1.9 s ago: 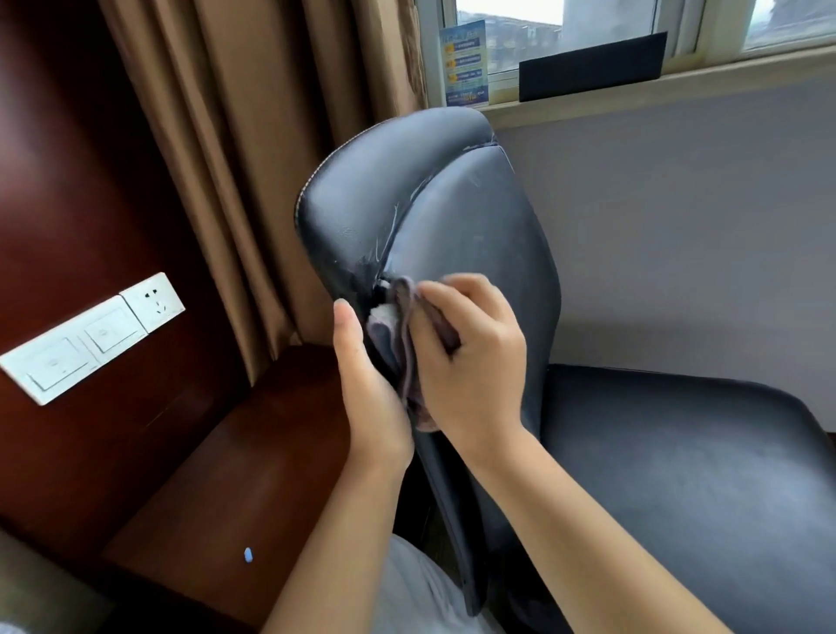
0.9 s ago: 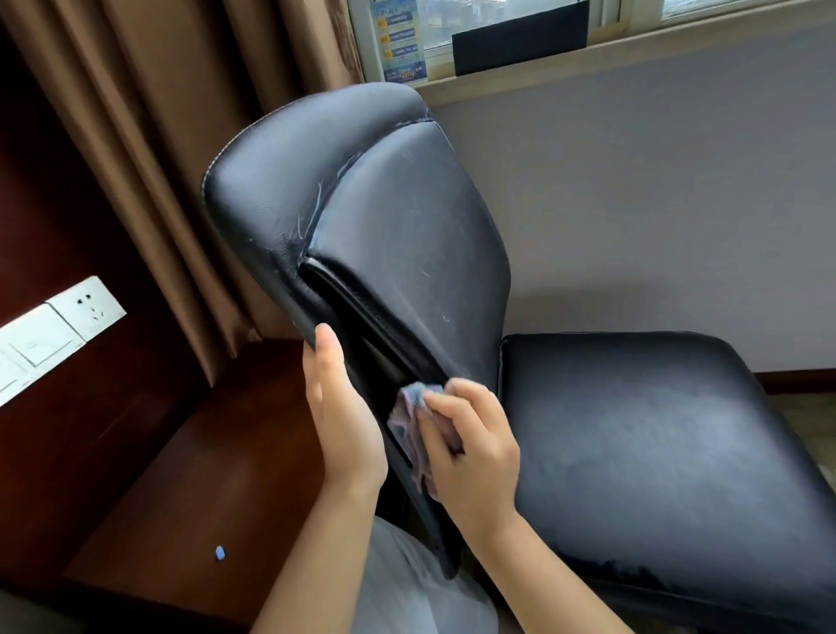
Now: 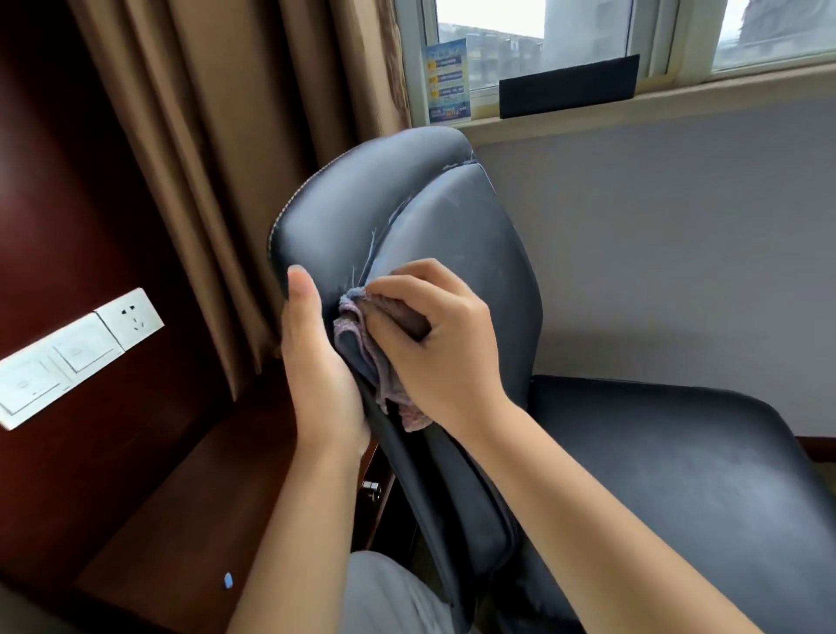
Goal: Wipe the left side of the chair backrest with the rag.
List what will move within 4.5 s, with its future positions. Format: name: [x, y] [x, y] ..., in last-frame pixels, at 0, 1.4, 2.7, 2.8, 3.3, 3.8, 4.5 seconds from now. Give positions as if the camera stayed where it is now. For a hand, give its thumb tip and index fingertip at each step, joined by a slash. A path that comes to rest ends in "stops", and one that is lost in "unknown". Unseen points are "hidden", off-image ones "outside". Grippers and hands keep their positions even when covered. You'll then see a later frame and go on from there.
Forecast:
small purple-grey rag: [372, 353] [387, 351] [395, 328] [395, 321] [418, 282] [416, 255] [385, 331]
black leather swivel chair: [538, 399] [492, 439] [474, 433] [475, 427] [474, 404] [467, 397] [462, 436]
left hand: [314, 255]/[349, 264] [322, 256]/[330, 255] [316, 263]/[318, 247] [316, 263]/[321, 248] [313, 264]/[319, 255] stops
right hand: [367, 300]/[360, 289] [365, 277]/[350, 272] [377, 261]/[360, 244] [371, 254]/[358, 239] [396, 218]/[384, 210] [396, 193]/[391, 192] [369, 262]/[356, 247]

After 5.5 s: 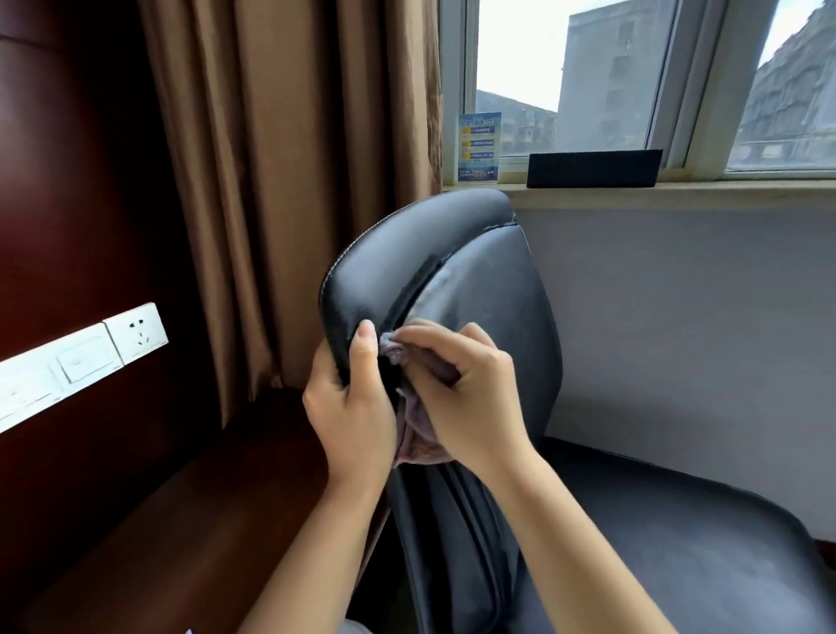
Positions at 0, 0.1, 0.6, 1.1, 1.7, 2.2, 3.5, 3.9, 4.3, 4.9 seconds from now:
small purple-grey rag: [415, 412] [420, 400] [446, 315] [456, 309] [461, 299] [433, 416] [501, 475] [512, 484] [527, 506] [601, 582]
black leather swivel chair: [503, 543] [510, 522] [506, 477] [508, 459] [510, 462] [504, 533] [529, 541] [537, 540] [536, 550] [557, 498]
left hand: [364, 322]/[371, 320] [361, 324]/[370, 316] [358, 325]/[370, 321] [357, 331]/[374, 326] [357, 327]/[366, 315] [357, 326]/[359, 311] [361, 273]/[375, 313] [398, 378]/[384, 351] [423, 375]/[410, 340] [503, 499]/[519, 468]
right hand: [401, 358]/[392, 316] [406, 333]/[398, 304] [445, 259]/[435, 248] [457, 254]/[439, 244] [462, 247]/[449, 233] [440, 358]/[425, 334] [501, 400]/[489, 381] [516, 408]/[504, 390] [537, 426]/[524, 414] [607, 503]/[598, 484]

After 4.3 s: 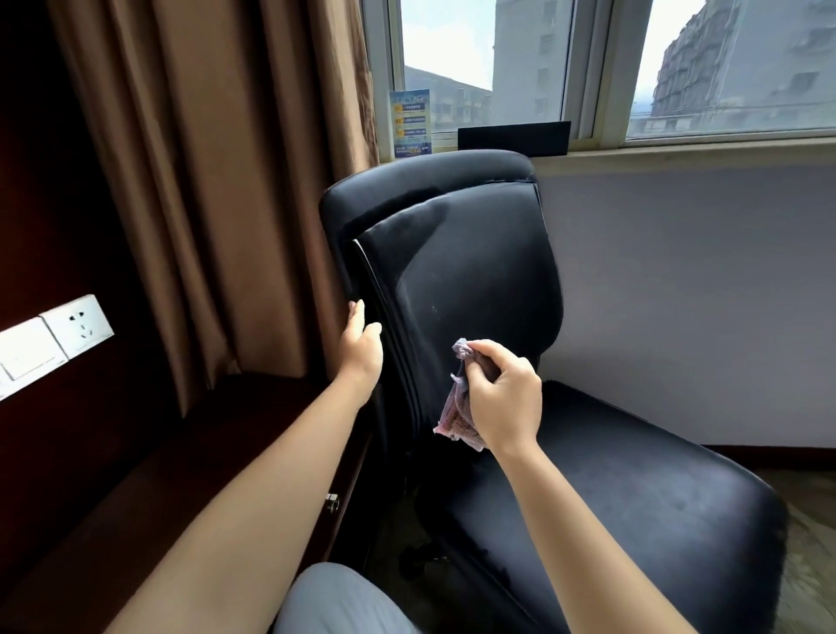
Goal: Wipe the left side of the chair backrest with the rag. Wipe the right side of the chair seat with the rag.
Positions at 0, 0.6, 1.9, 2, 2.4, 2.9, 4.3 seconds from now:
small purple-grey rag: [458, 400] [523, 459] [623, 495] [623, 495] [623, 495] [623, 495] [533, 467]
black leather swivel chair: [481, 460] [494, 417] [517, 412] [519, 413] [557, 414] [603, 429] [640, 449]
left hand: [374, 328]/[359, 300] [451, 425]/[464, 400] [574, 587]/[549, 535] [566, 581]/[547, 533] [517, 543]/[520, 521] [518, 568]/[528, 537] [480, 530]/[494, 512]
right hand: [470, 353]/[459, 344] [531, 410]/[524, 397] [585, 594]/[628, 559] [581, 597]/[621, 563] [522, 600]/[548, 566] [568, 632]/[557, 590] [534, 510]/[529, 502]

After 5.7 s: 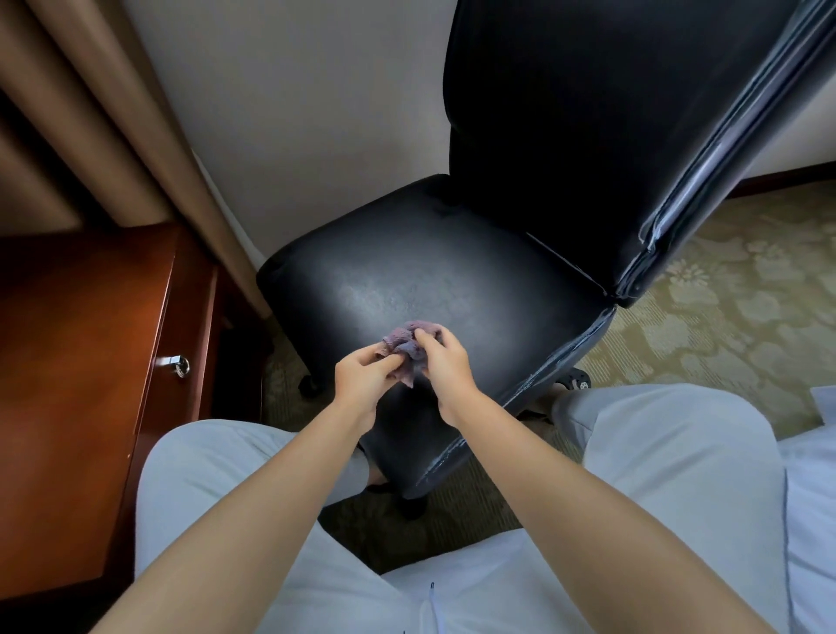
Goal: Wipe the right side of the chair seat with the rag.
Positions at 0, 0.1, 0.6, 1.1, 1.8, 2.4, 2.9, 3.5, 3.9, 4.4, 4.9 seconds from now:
small purple-grey rag: [409, 348] [413, 347] [454, 361] [440, 382] [419, 442] [394, 494] [430, 471] [417, 493] [404, 500] [412, 495] [399, 511]
left hand: [401, 357]/[409, 349] [409, 356]/[414, 352] [369, 381]/[399, 361] [396, 407]/[395, 368] [404, 432]/[396, 399] [401, 438]/[398, 403] [398, 441]/[399, 409] [392, 442]/[399, 412] [382, 442]/[397, 411] [390, 445]/[398, 412] [380, 446]/[397, 411]
right hand: [417, 334]/[410, 327] [411, 335]/[406, 326] [442, 349]/[456, 328] [446, 372]/[444, 363] [432, 432]/[431, 415] [426, 509]/[421, 483] [453, 479]/[450, 447] [447, 489]/[439, 465] [437, 484]/[427, 466] [434, 485]/[426, 459] [422, 512]/[413, 487]

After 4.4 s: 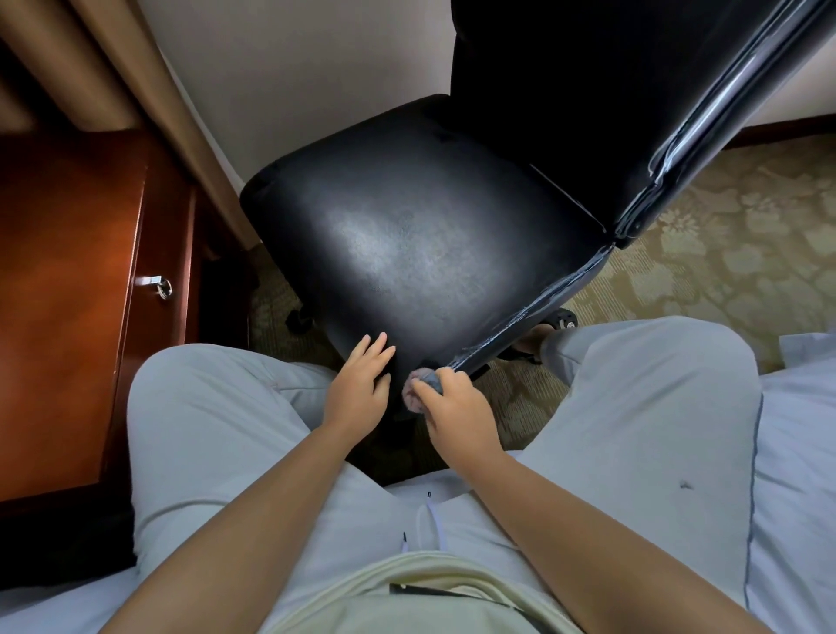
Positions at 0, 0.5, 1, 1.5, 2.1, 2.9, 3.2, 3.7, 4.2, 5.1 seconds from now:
small purple-grey rag: [421, 388] [404, 409] [396, 405] [442, 373] [456, 372] [428, 378] [453, 361] [440, 364] [448, 356] [430, 361]
black leather swivel chair: [521, 166] [521, 166] [520, 168] [522, 169] [526, 170] [532, 178] [535, 182] stops
left hand: [384, 370]/[391, 339] [374, 370]/[390, 337] [366, 372]/[389, 338] [385, 371]/[389, 339] [420, 397]/[402, 339] [408, 400]/[384, 332] [392, 395]/[379, 333] stops
right hand: [426, 408]/[419, 383] [413, 432]/[405, 409] [407, 420]/[401, 408] [445, 410]/[442, 373] [458, 383]/[454, 349] [440, 415]/[425, 378] [457, 386]/[451, 351] [442, 387]/[431, 351] [447, 377]/[445, 340] [431, 382]/[424, 348]

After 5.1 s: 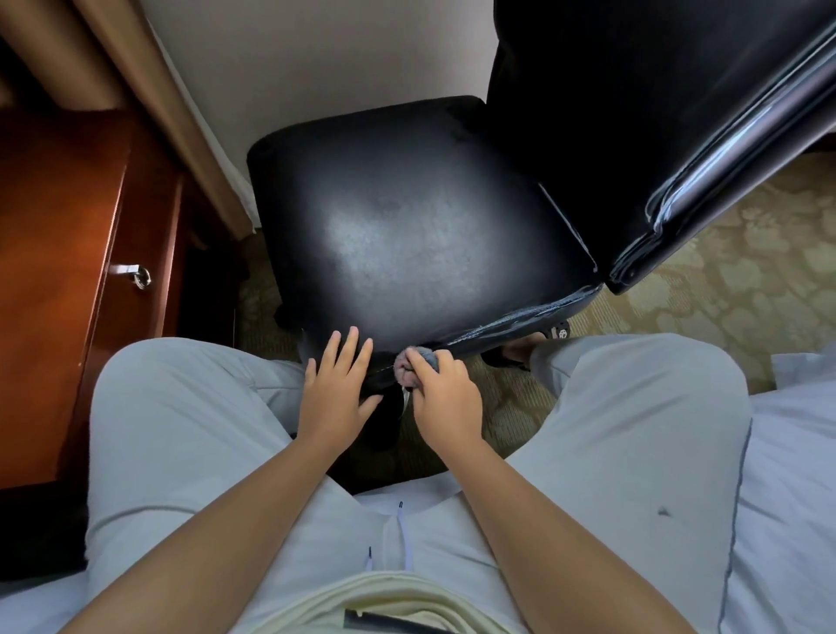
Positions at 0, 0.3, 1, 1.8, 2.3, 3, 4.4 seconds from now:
small purple-grey rag: [414, 366] [421, 366] [422, 360] [461, 346] [442, 353] [470, 341] [469, 338]
black leather swivel chair: [532, 190] [532, 190] [534, 190] [537, 189] [537, 189] [542, 197] [547, 208]
left hand: [376, 394]/[365, 339] [372, 406]/[362, 349] [374, 401]/[367, 348] [390, 380]/[383, 323] [417, 374]/[413, 309] [376, 368]/[393, 306] [399, 375]/[412, 304]
right hand: [414, 389]/[409, 353] [423, 385]/[416, 352] [424, 379]/[417, 347] [461, 363]/[457, 326] [447, 383]/[441, 348] [470, 354]/[472, 319] [467, 349]/[476, 315]

